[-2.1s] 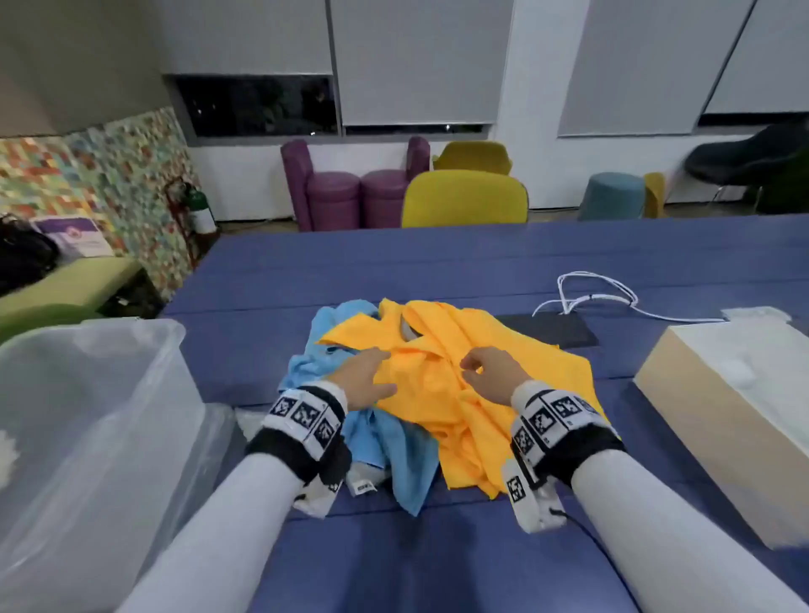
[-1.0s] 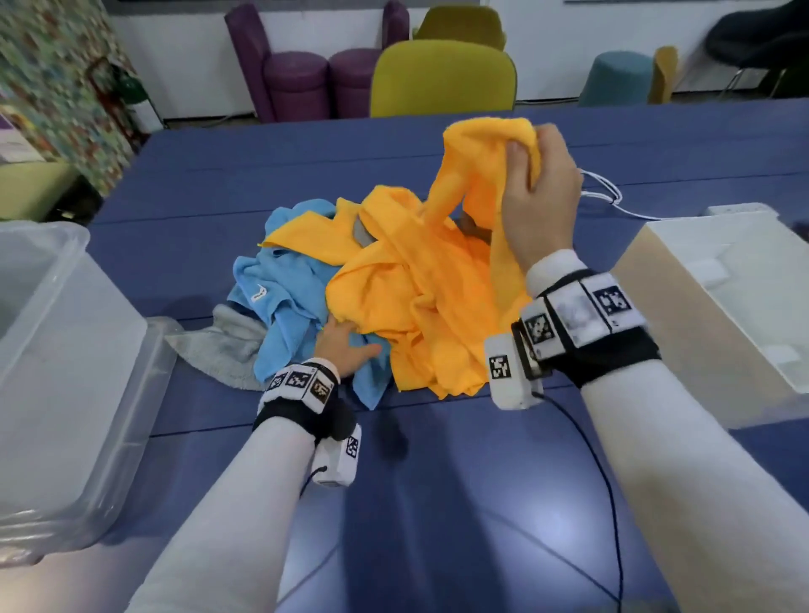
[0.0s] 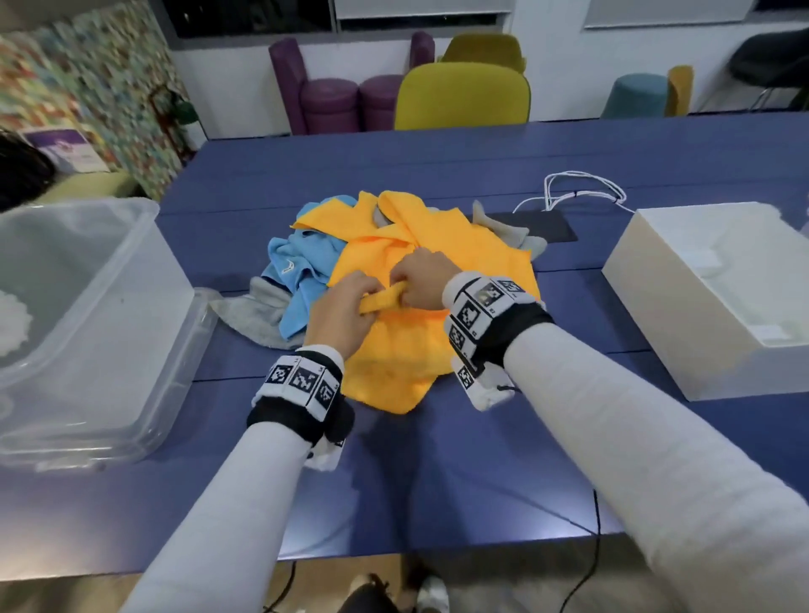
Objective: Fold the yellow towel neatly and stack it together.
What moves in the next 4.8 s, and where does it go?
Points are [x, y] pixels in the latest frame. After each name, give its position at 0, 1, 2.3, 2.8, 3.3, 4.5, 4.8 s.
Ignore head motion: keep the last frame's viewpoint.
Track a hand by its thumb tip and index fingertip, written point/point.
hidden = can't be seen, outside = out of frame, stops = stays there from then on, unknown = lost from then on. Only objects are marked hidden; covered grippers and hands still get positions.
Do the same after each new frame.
yellow towel: [402, 339] [392, 261] [357, 370] [351, 364] [351, 363] [380, 425] [378, 423]
left hand: [378, 304]/[384, 299] [318, 251]/[321, 238] [255, 363]/[252, 367] [246, 365]/[247, 357] [255, 361]/[256, 341] [281, 372]/[277, 399] [279, 380]/[278, 391]
right hand: [405, 290]/[388, 283] [482, 218]/[484, 211] [452, 333]/[475, 316] [457, 309]/[470, 311] [458, 311]/[473, 314] [503, 374]/[502, 387] [501, 374]/[506, 379]

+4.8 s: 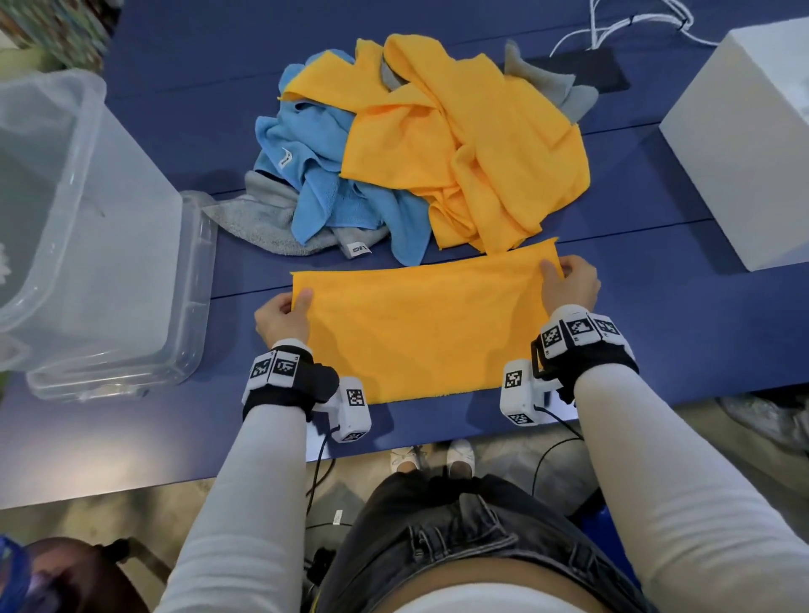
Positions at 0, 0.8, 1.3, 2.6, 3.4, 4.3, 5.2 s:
yellow towel: [423, 325] [418, 324] [418, 322] [387, 323] [411, 308] [364, 319] [360, 322]
left hand: [306, 290]/[307, 301] [445, 317]/[424, 276] [467, 333]/[448, 289] [387, 309]/[389, 281] [433, 319]/[419, 276] [339, 318]/[334, 297] [365, 341]/[337, 300]
right hand: [550, 261]/[552, 266] [540, 290]/[551, 293] [538, 275]/[551, 276] [412, 321]/[419, 282] [447, 275]/[469, 267] [348, 341]/[351, 293] [373, 325]/[361, 289]

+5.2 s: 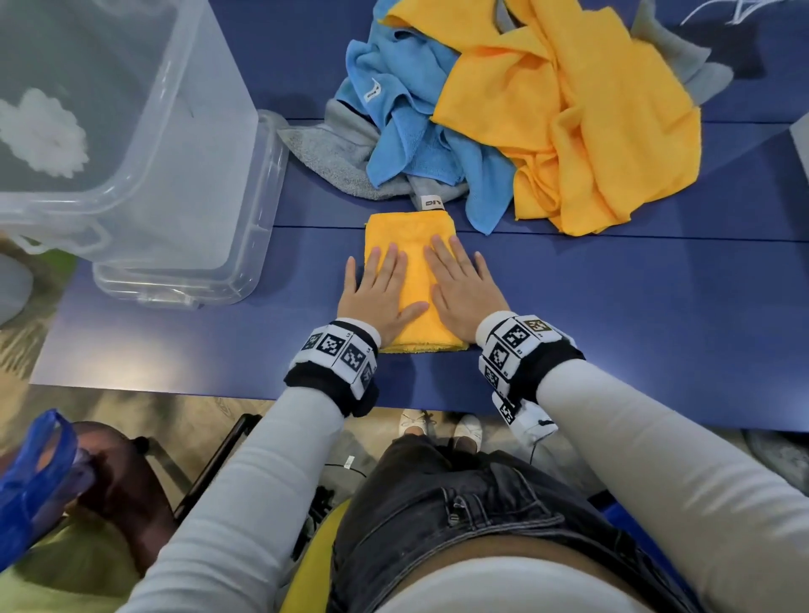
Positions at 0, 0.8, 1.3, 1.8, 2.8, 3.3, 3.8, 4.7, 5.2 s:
yellow towel: [413, 281] [315, 228] [359, 265] stops
yellow towel: [613, 107] [613, 107] hidden hidden [531, 166] [600, 109] [609, 89] [513, 320] [514, 315]
left hand: [423, 299]/[401, 252] [345, 271]/[322, 234] unknown
right hand: [434, 285]/[428, 246] [577, 57]/[567, 45] unknown

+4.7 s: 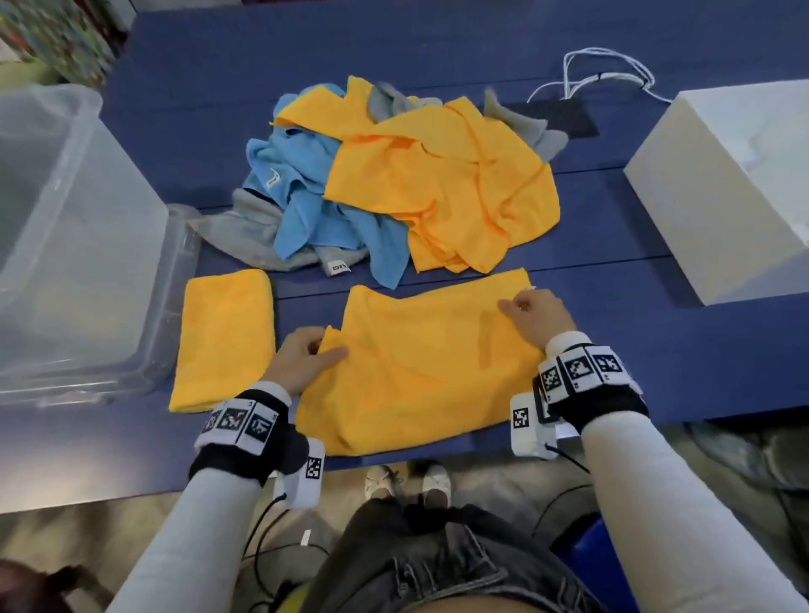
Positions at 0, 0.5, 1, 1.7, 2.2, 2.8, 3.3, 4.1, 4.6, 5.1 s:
yellow towel: [423, 363] [426, 358] [417, 350] [431, 366] [427, 348] [423, 343] [432, 338] [432, 338] [432, 338] [421, 333]
left hand: [349, 346]/[349, 353] [384, 318]/[382, 317] [291, 297]/[295, 277] [336, 354]/[316, 362] [312, 325]/[304, 314] [316, 310]/[316, 289] [408, 332]/[402, 302] [407, 379]/[387, 328] [398, 369]/[360, 316] [388, 372]/[352, 316]
right hand: [499, 297]/[509, 320] [490, 301]/[504, 304] [508, 292]/[519, 302] [530, 313]/[533, 312] [555, 287]/[555, 290] [554, 284]/[558, 287] [433, 333]/[418, 299] [429, 372]/[429, 332] [484, 346]/[484, 312] [539, 335]/[554, 307]

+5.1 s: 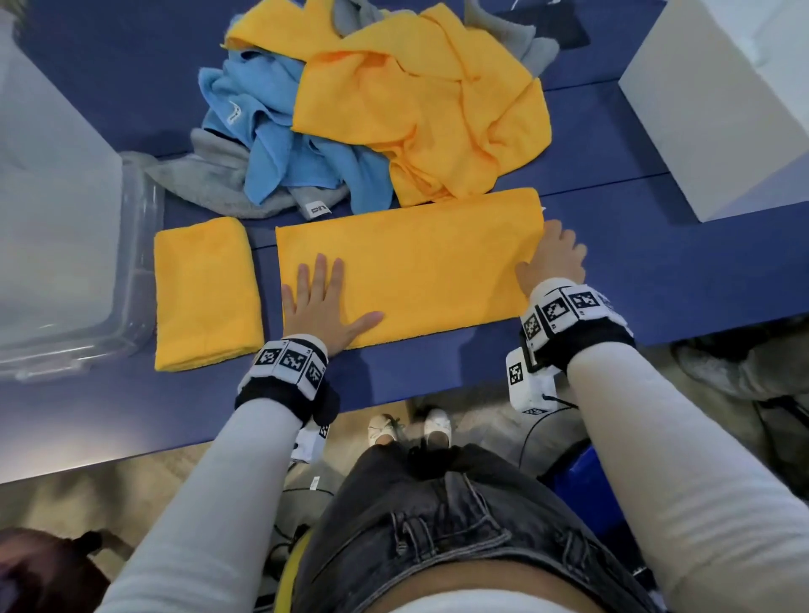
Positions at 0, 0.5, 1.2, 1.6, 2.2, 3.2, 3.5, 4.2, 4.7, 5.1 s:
yellow towel: [411, 268] [409, 265] [372, 268] [370, 268] [370, 263] [339, 274] [336, 271] [254, 246] [194, 275] [188, 266]
left hand: [381, 314]/[337, 260] [388, 289]/[367, 244] [373, 256]/[365, 241] [373, 273]/[349, 210] [426, 303]/[408, 253] [324, 270]/[312, 258] [307, 260]/[281, 246] [215, 212]/[229, 207] [136, 268]/[141, 267] [234, 249]/[207, 230]
right hand: [533, 264]/[548, 234] [529, 245]/[537, 237] [426, 262]/[426, 232] [419, 267]/[422, 235] [431, 245]/[452, 244] [352, 286]/[349, 246] [346, 285]/[345, 251] [278, 236]/[298, 226] [209, 263]/[236, 252] [241, 220]/[277, 219]

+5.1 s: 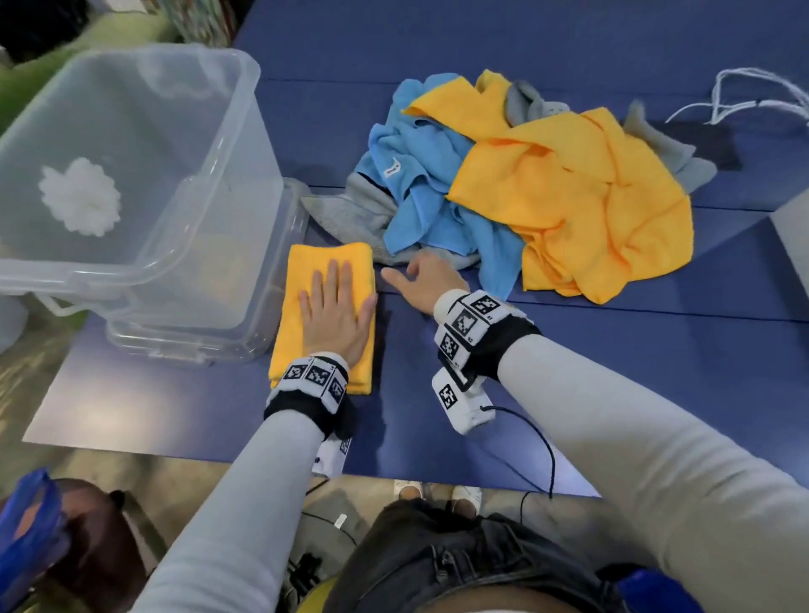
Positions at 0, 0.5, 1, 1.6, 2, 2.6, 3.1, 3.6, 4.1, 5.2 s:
yellow towel: [565, 192] [552, 186] [551, 193] [624, 140] [599, 280] [527, 330] [500, 325] [498, 328] [513, 329] [507, 330]
left hand: [373, 296]/[345, 267] [389, 308]/[344, 278] [386, 295]/[359, 254] [603, 188]/[514, 80] [543, 270]/[539, 261] [508, 253]/[490, 241] [445, 391]/[453, 382] [446, 409]/[452, 375] [451, 424]/[448, 374] [456, 418]/[451, 374]
right hand: [385, 270]/[411, 273] [576, 137]/[579, 128] [563, 149]/[553, 146] outside/[642, 31] [636, 226]/[672, 208] [642, 174]/[655, 176] [590, 332]/[590, 322] [580, 317]/[590, 314] [608, 363]/[623, 384] [589, 361]/[606, 372]

